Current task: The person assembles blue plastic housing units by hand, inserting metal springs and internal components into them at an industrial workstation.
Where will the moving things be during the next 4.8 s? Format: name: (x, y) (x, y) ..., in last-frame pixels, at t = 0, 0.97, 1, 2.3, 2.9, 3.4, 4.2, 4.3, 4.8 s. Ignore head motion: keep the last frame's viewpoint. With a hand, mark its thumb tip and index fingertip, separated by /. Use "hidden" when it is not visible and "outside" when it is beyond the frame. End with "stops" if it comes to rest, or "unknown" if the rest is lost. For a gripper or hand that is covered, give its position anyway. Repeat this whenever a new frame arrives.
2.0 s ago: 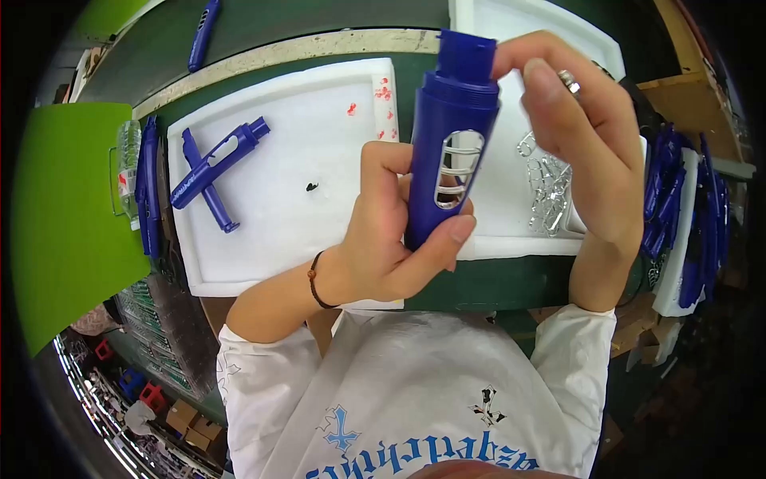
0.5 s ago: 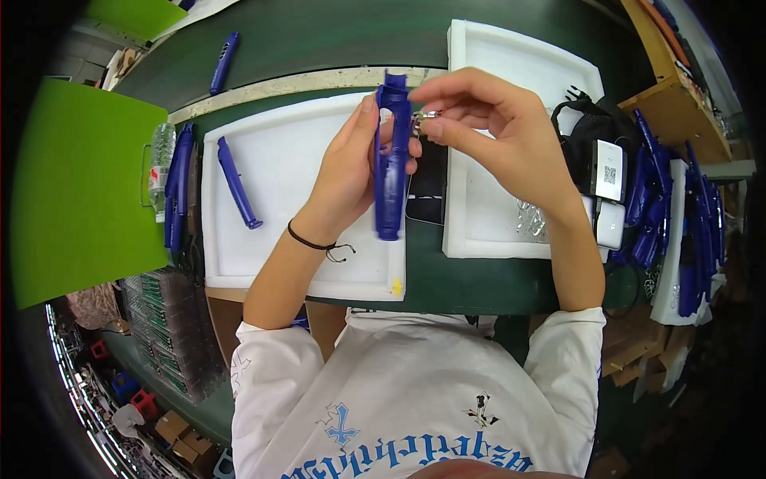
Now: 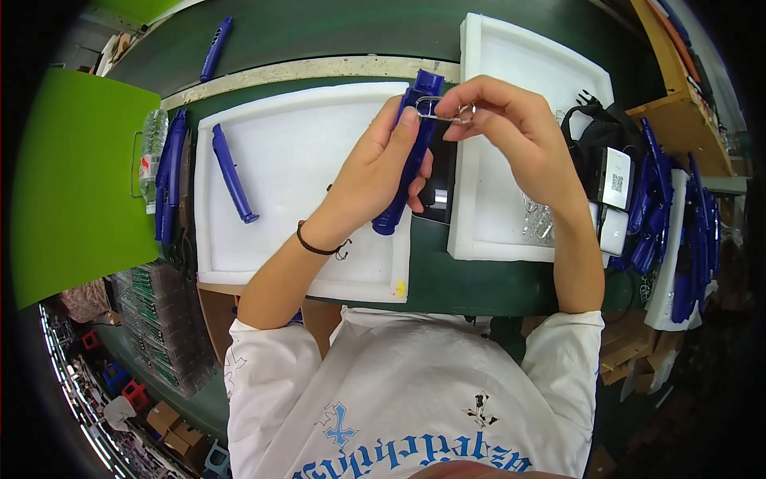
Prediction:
blue plastic housing: (409, 150) (422, 132) (423, 133) (422, 150) (433, 126) (462, 136) (441, 132) (431, 130) (434, 128)
chrome oval insert: (445, 110) (442, 123) (441, 123) hidden hidden hidden (439, 113) (429, 112) (429, 115)
left hand: (413, 114)/(429, 116) (417, 153)/(428, 106) (418, 153)/(429, 106) (445, 139)/(443, 145) (452, 131)/(453, 118) (475, 145)/(475, 112) (435, 133)/(444, 132) (427, 131)/(436, 130) (429, 135)/(433, 132)
right hand: (458, 123)/(450, 109) (455, 121)/(447, 98) (455, 120)/(447, 96) (480, 114)/(469, 98) (470, 85)/(447, 80) (495, 105)/(460, 94) (470, 93)/(480, 75) (452, 114)/(458, 94) (449, 117)/(458, 109)

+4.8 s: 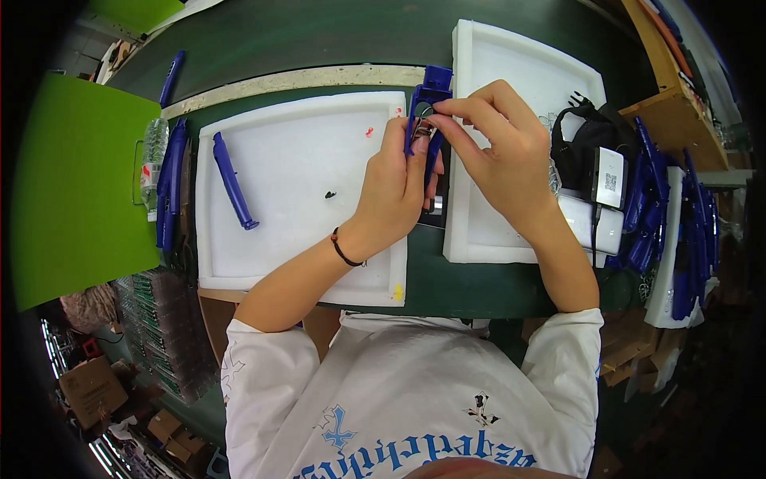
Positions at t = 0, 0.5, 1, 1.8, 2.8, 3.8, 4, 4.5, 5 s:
blue plastic housing: (426, 134) (428, 136) (449, 145) (454, 146) (479, 103) (458, 113) (434, 97) (387, 28) outside
chrome oval insert: (423, 122) (425, 126) (444, 135) (454, 130) hidden (471, 110) (452, 86) (395, 19) outside
left hand: (424, 142)/(427, 139) (425, 141)/(427, 144) (441, 155)/(446, 137) (467, 149)/(457, 107) (458, 153)/(453, 89) (438, 150)/(444, 97) (429, 133)/(418, 88) (387, 27)/(373, 42) (373, 20)/(351, 13)
right hand: (442, 123)/(450, 115) (442, 127)/(443, 115) (453, 118)/(409, 127) (509, 107)/(417, 107) (507, 93)/(491, 83) (497, 85)/(454, 95) (490, 70)/(459, 75) (482, 69)/(463, 55) (455, 91)/(449, 73)

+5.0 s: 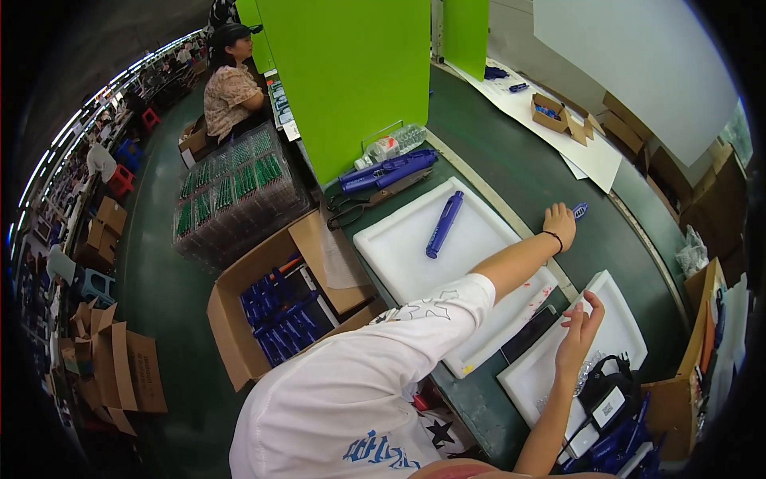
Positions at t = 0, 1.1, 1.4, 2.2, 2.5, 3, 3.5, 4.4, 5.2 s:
blue plastic housing: (577, 213) (554, 194) stops
blue plastic housing: (444, 224) (565, 248) (574, 296) (578, 307) (577, 317) (579, 309) (580, 306) (583, 335) (579, 327)
chrome oval insert: (580, 211) (560, 192) stops
chrome oval insert: hidden (610, 353) (596, 325) (584, 309) (583, 317) (582, 308) hidden hidden (580, 325)
left hand: (568, 231)/(562, 215) (549, 259)/(553, 245) (576, 310)/(576, 301) (558, 322)/(574, 314) (559, 327)/(573, 321) (564, 324)/(574, 314) (571, 314)/(568, 318) (574, 340)/(587, 332) (568, 333)/(572, 337)
right hand: (582, 303)/(584, 293) (601, 353)/(608, 354) (591, 328)/(595, 330) (596, 313)/(601, 306) (590, 318)/(594, 319) (594, 315)/(602, 312) (580, 322)/(588, 311) (597, 331)/(584, 319) (610, 332)/(574, 306)

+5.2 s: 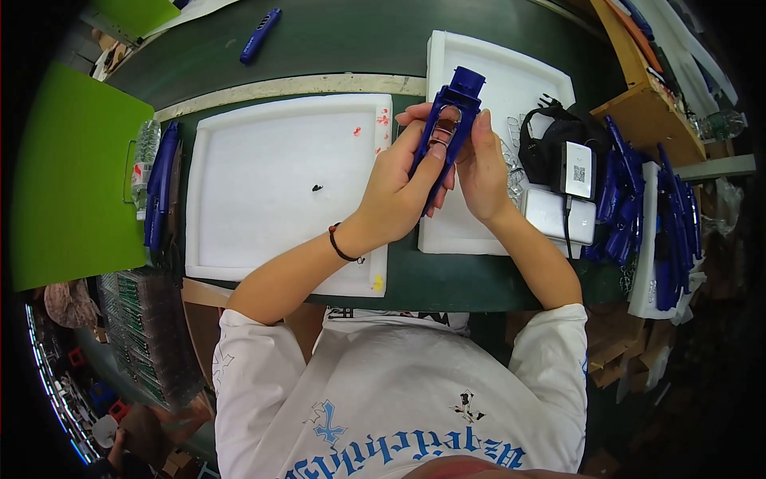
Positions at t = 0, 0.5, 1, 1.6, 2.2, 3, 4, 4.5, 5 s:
blue plastic housing: (443, 138) (443, 148) (443, 151) (443, 149) (438, 144) (437, 135) (443, 128) (440, 121) (429, 116)
chrome oval insert: (445, 126) (449, 132) (450, 139) (446, 134) (439, 129) (436, 131) (444, 126) (442, 119) (431, 113)
left hand: (440, 148)/(452, 144) (437, 145)/(454, 160) (438, 149)/(452, 181) (429, 178)/(454, 148) (428, 172)/(448, 130) (437, 147)/(440, 151) (446, 136)/(442, 157) (438, 130)/(440, 153) (423, 121)/(430, 121)
right hand: (497, 107)/(415, 111) (481, 128)/(420, 122) (487, 147)/(419, 132) (486, 117)/(419, 117) (471, 112)/(430, 122) (452, 107)/(433, 118) (457, 101)/(434, 124) (454, 99)/(432, 116) (450, 109)/(433, 104)

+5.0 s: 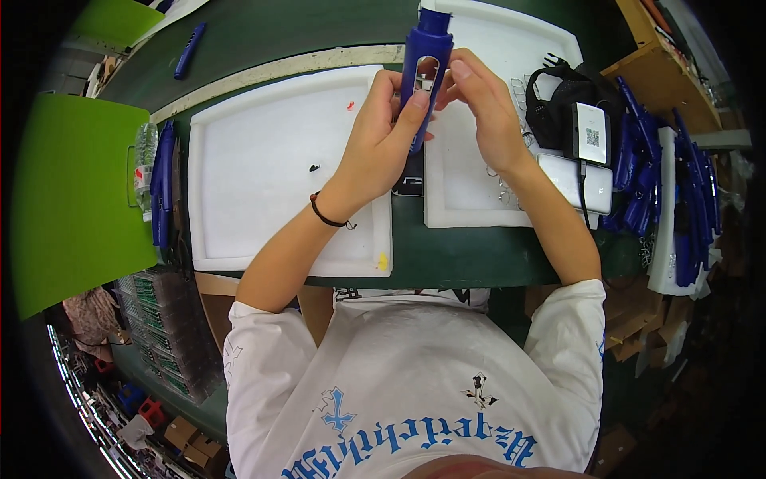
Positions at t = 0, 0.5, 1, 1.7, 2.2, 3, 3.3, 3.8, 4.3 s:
blue plastic housing: (423, 81) (428, 89) (436, 87) (426, 84) (432, 84) (434, 86) (412, 101) (410, 103) (415, 112)
chrome oval insert: (425, 78) (433, 72) (442, 74) (431, 78) (442, 80) (432, 82) (422, 71) (420, 79) hidden
left hand: (416, 87)/(425, 87) (426, 92)/(443, 88) (431, 93)/(443, 86) (428, 96)/(436, 83) (433, 93)/(442, 78) (446, 106)/(439, 88) (394, 71)/(441, 103) (393, 72)/(431, 120) (413, 82)/(433, 91)
right hand: (444, 72)/(426, 68) (428, 80)/(421, 68) (435, 82)/(430, 67) (441, 75)/(423, 67) (439, 75)/(437, 56) (463, 59)/(453, 48) (420, 102)/(419, 89) (421, 111)/(421, 99) (423, 115)/(428, 105)

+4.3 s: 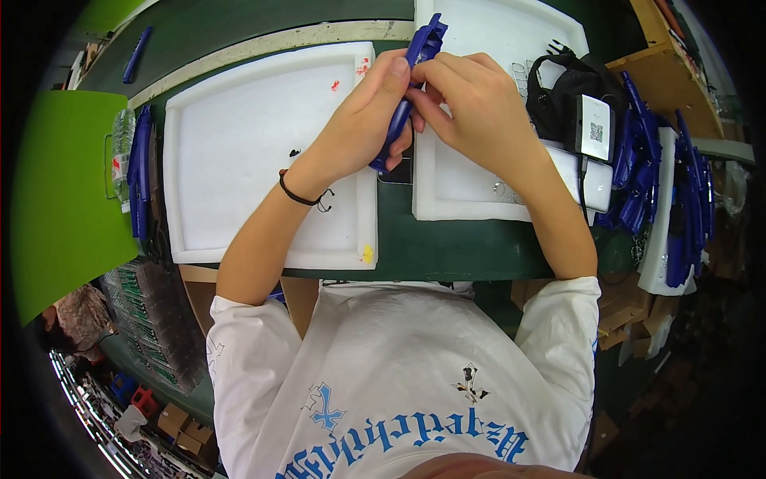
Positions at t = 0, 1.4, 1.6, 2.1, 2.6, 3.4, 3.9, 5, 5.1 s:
blue plastic housing: (406, 93) (398, 77) (393, 76) (391, 75) (403, 76) (418, 67) (426, 88) (427, 74) (425, 74)
chrome oval insert: hidden (485, 18) (464, 34) (549, 34) stops
chrome oval insert: hidden hidden hidden hidden (491, 50) (434, 72) (428, 92) (428, 58) (426, 58)
left hand: (405, 61)/(427, 71) (380, 47)/(413, 57) (378, 48)/(410, 58) (378, 49)/(407, 59) (409, 85)/(420, 54) (432, 104)/(428, 70) (432, 117)/(437, 97) (426, 76)/(438, 82) (425, 75)/(437, 83)
right hand: (415, 97)/(421, 86) (511, 17)/(499, 25) (497, 27)/(497, 26) (526, 58)/(531, 46) (495, 49)/(487, 31) (464, 71)/(452, 59) (456, 82)/(441, 75) (438, 49)/(432, 34) (446, 47)/(453, 26)

